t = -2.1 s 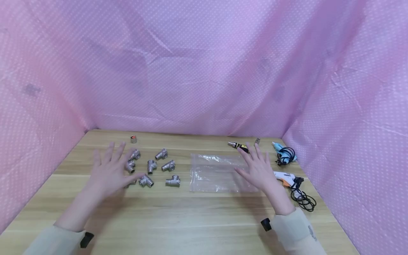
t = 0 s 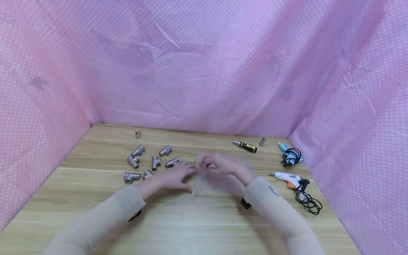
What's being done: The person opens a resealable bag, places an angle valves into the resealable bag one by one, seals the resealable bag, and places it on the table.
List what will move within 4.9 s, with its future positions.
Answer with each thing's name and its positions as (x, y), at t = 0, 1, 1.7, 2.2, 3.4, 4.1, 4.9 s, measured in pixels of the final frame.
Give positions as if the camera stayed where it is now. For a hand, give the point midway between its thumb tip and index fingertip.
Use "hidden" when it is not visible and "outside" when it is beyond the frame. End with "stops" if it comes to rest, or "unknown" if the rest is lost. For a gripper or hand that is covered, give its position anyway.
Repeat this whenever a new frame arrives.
left hand: (195, 181) (190, 177) (198, 172) (206, 167) (201, 166) (181, 164) (174, 179)
right hand: (202, 171) (226, 177) (221, 166) (213, 169) (216, 171) (210, 164) (211, 164)

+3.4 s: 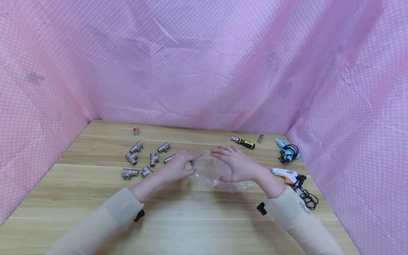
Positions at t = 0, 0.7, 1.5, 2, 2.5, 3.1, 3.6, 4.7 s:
silver angle valve: (177, 177) (177, 177) (175, 175) (175, 171) (184, 158) (203, 161) (205, 174) (215, 181)
left hand: (199, 163) (179, 161) (172, 176) (173, 172) (181, 161) (198, 163) (197, 162) (151, 166)
right hand: (214, 167) (208, 161) (209, 160) (210, 160) (210, 157) stops

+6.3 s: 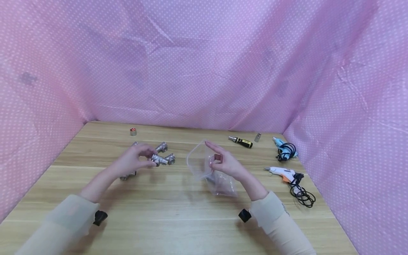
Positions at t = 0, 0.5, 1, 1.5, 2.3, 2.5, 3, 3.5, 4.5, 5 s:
silver angle valve: (159, 160) (180, 150) (198, 155) (206, 170) hidden hidden hidden hidden hidden hidden
silver angle valve: (127, 176) (127, 176) (127, 176) (127, 176) (127, 176) (127, 176) (127, 176) (127, 176) (133, 172) (145, 158)
left hand: (154, 161) (174, 149) (194, 154) (196, 160) (173, 156) (158, 156) (129, 165) (121, 175) (126, 174) (136, 160)

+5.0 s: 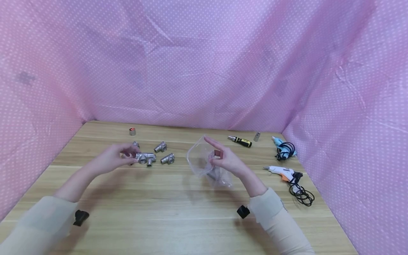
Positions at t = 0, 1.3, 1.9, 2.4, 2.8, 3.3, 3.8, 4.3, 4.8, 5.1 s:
silver angle valve: (145, 157) (194, 156) (207, 174) hidden hidden hidden hidden hidden hidden hidden
silver angle valve: (150, 161) (150, 161) (150, 161) (150, 161) (150, 161) (150, 161) (150, 159) (152, 157) (158, 152) (163, 149)
left hand: (135, 159) (190, 155) (190, 154) (171, 149) (153, 151) (146, 157) (148, 161) (149, 158) (154, 155) (159, 151)

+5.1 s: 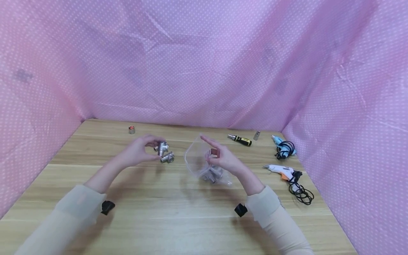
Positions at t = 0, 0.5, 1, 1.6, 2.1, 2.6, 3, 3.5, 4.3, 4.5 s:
silver angle valve: (163, 149) (181, 145) (195, 153) (204, 169) hidden hidden hidden hidden hidden hidden
silver angle valve: (168, 158) (168, 158) (168, 158) (168, 158) (168, 158) (168, 158) (168, 158) (168, 158) (166, 150) (168, 145)
left hand: (159, 150) (177, 148) (192, 155) (193, 156) (183, 148) (168, 152) (166, 157) (166, 160) (164, 152) (166, 147)

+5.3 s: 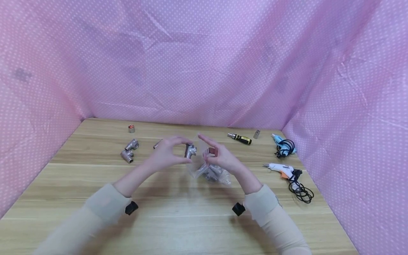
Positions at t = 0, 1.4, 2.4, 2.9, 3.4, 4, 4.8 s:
silver angle valve: (190, 151) (199, 170) stops
silver angle valve: (127, 156) (127, 156) (127, 156) (127, 156) (127, 158) (133, 152) (159, 147)
left hand: (190, 153) (175, 152) (128, 160) (125, 158) (124, 158) (130, 152) (156, 148)

